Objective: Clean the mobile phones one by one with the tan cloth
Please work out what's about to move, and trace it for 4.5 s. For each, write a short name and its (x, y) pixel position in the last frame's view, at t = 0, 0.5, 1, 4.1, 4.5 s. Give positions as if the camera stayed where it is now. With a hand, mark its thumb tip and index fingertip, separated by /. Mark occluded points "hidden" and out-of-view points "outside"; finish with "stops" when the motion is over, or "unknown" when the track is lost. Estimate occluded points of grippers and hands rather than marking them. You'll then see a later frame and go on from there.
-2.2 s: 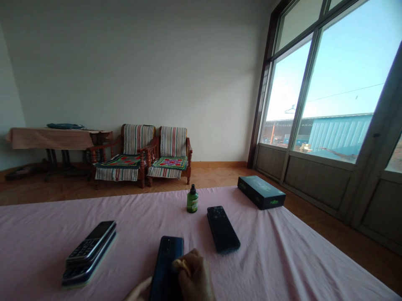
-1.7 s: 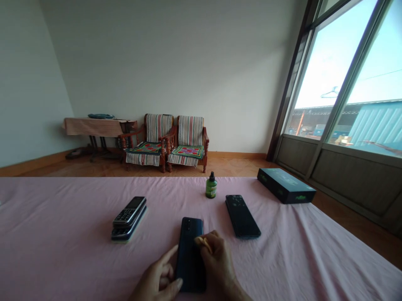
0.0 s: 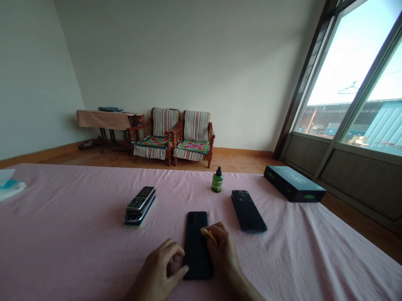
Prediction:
tan cloth: (207, 233) (202, 270) (197, 216) (204, 220) (207, 242)
left hand: (184, 269)/(186, 261) (178, 284)/(194, 269) (186, 283)/(196, 268) unknown
right hand: (209, 238)/(200, 236) (212, 276)/(195, 279) (202, 223)/(193, 225) (210, 226)/(200, 227) (215, 251)/(202, 248)

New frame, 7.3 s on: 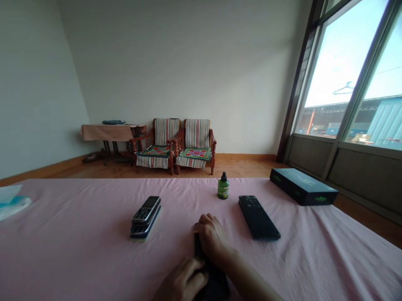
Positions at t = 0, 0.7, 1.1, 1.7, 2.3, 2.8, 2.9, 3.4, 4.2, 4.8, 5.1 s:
dark blue smartphone: (208, 261) (209, 261) (209, 262) (208, 260) (211, 258) (211, 260) (211, 259) (209, 261) (208, 252) (210, 256) (211, 260)
tan cloth: hidden hidden (197, 242) (199, 242) (211, 225) (199, 225) (204, 224) hidden hidden hidden hidden
left hand: outside/(209, 280) outside/(210, 285) outside/(212, 284) outside/(212, 282) outside/(211, 280) outside/(210, 282) outside/(210, 283) outside/(210, 286) outside/(205, 255) stops
right hand: (199, 230)/(194, 236) (201, 240)/(198, 251) (204, 243)/(198, 253) (207, 242)/(200, 252) (217, 228)/(208, 230) (206, 225)/(199, 227) (207, 224)/(200, 228) (199, 226)/(190, 235) (201, 277)/(192, 293) (207, 300)/outside outside

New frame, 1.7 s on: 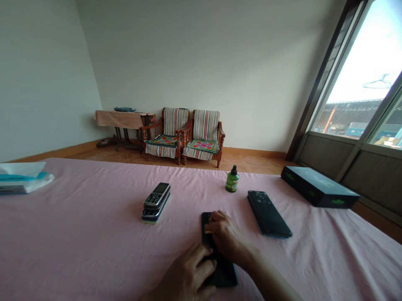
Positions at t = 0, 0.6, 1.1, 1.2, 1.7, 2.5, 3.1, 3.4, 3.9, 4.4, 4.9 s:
tan cloth: (207, 230) (219, 215) (207, 213) (212, 213) hidden hidden hidden hidden hidden (224, 286) (217, 218)
left hand: (213, 287)/(220, 268) (213, 293)/(217, 266) (216, 295)/(217, 268) (216, 294)/(216, 268) (214, 299)/(217, 271) (211, 298)/(214, 242) outside/(215, 244) outside/(215, 245) outside/(216, 246) outside/(214, 249) outside/(214, 249)
right hand: (215, 230)/(207, 239) (225, 219)/(216, 219) (214, 215)/(206, 216) (215, 214)/(208, 216) (207, 215)/(198, 223) (209, 262)/(200, 276) (215, 284)/(207, 299) (231, 294)/outside (231, 295)/outside (239, 283)/(223, 295) (222, 218)/(212, 222)

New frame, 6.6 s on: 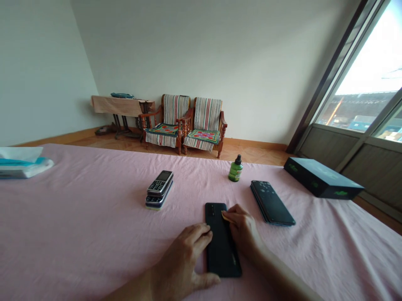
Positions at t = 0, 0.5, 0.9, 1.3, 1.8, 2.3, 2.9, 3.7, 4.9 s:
dark blue smartphone: (220, 237) (221, 238) (221, 237) (220, 238) (221, 237) (220, 236) (219, 236) (221, 232) (206, 216)
tan cloth: (225, 216) (217, 209) (217, 208) (218, 214) (208, 207) (222, 270) (223, 270) (235, 220) (224, 224)
left hand: (215, 288)/(216, 235) (216, 287)/(216, 240) (215, 286)/(217, 239) (215, 286)/(217, 239) (216, 286)/(217, 239) (214, 281)/(214, 238) (213, 283)/(216, 244) (215, 273)/(219, 234) (202, 245)/(205, 213)
right hand: (233, 222)/(221, 224) (224, 212)/(213, 215) (221, 209)/(214, 215) (224, 216)/(213, 219) (215, 209)/(203, 213) (224, 271)/(216, 278) (228, 267)/(218, 276) (229, 218)/(227, 225) (218, 223)/(216, 228)

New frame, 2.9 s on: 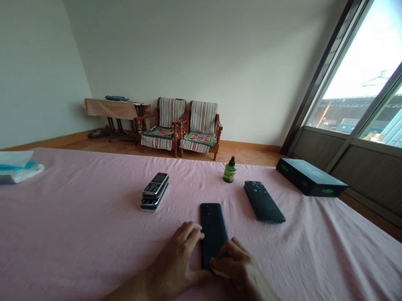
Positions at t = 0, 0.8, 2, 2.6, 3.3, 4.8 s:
dark blue smartphone: (214, 235) (215, 231) (200, 216) (199, 216) (202, 214) (266, 197)
tan cloth: (217, 268) (227, 218) (218, 223) (217, 224) (218, 225) (296, 214)
left hand: (208, 280)/(210, 242) (209, 270)/(213, 233) (197, 244)/(200, 213) (195, 240)/(195, 211) (196, 220)/(200, 216) (265, 201)/(262, 199)
right hand: (222, 265)/(212, 273) (222, 215)/(220, 223) (212, 221)/(210, 227) (212, 222)/(213, 231) (212, 223)/(212, 231) (294, 212)/(285, 208)

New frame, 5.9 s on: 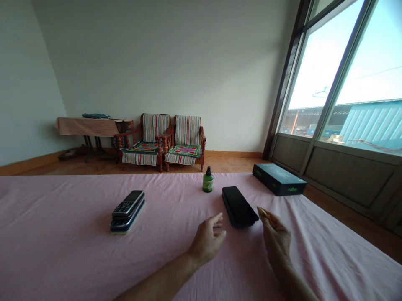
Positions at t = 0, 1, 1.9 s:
tan cloth: (264, 215) (258, 217) (240, 230)
left hand: (224, 234)/(224, 214) (205, 236)/(207, 205) (133, 206)/(131, 191)
right hand: (260, 211)/(260, 209) (257, 221)/(254, 213) (242, 236)/(234, 227)

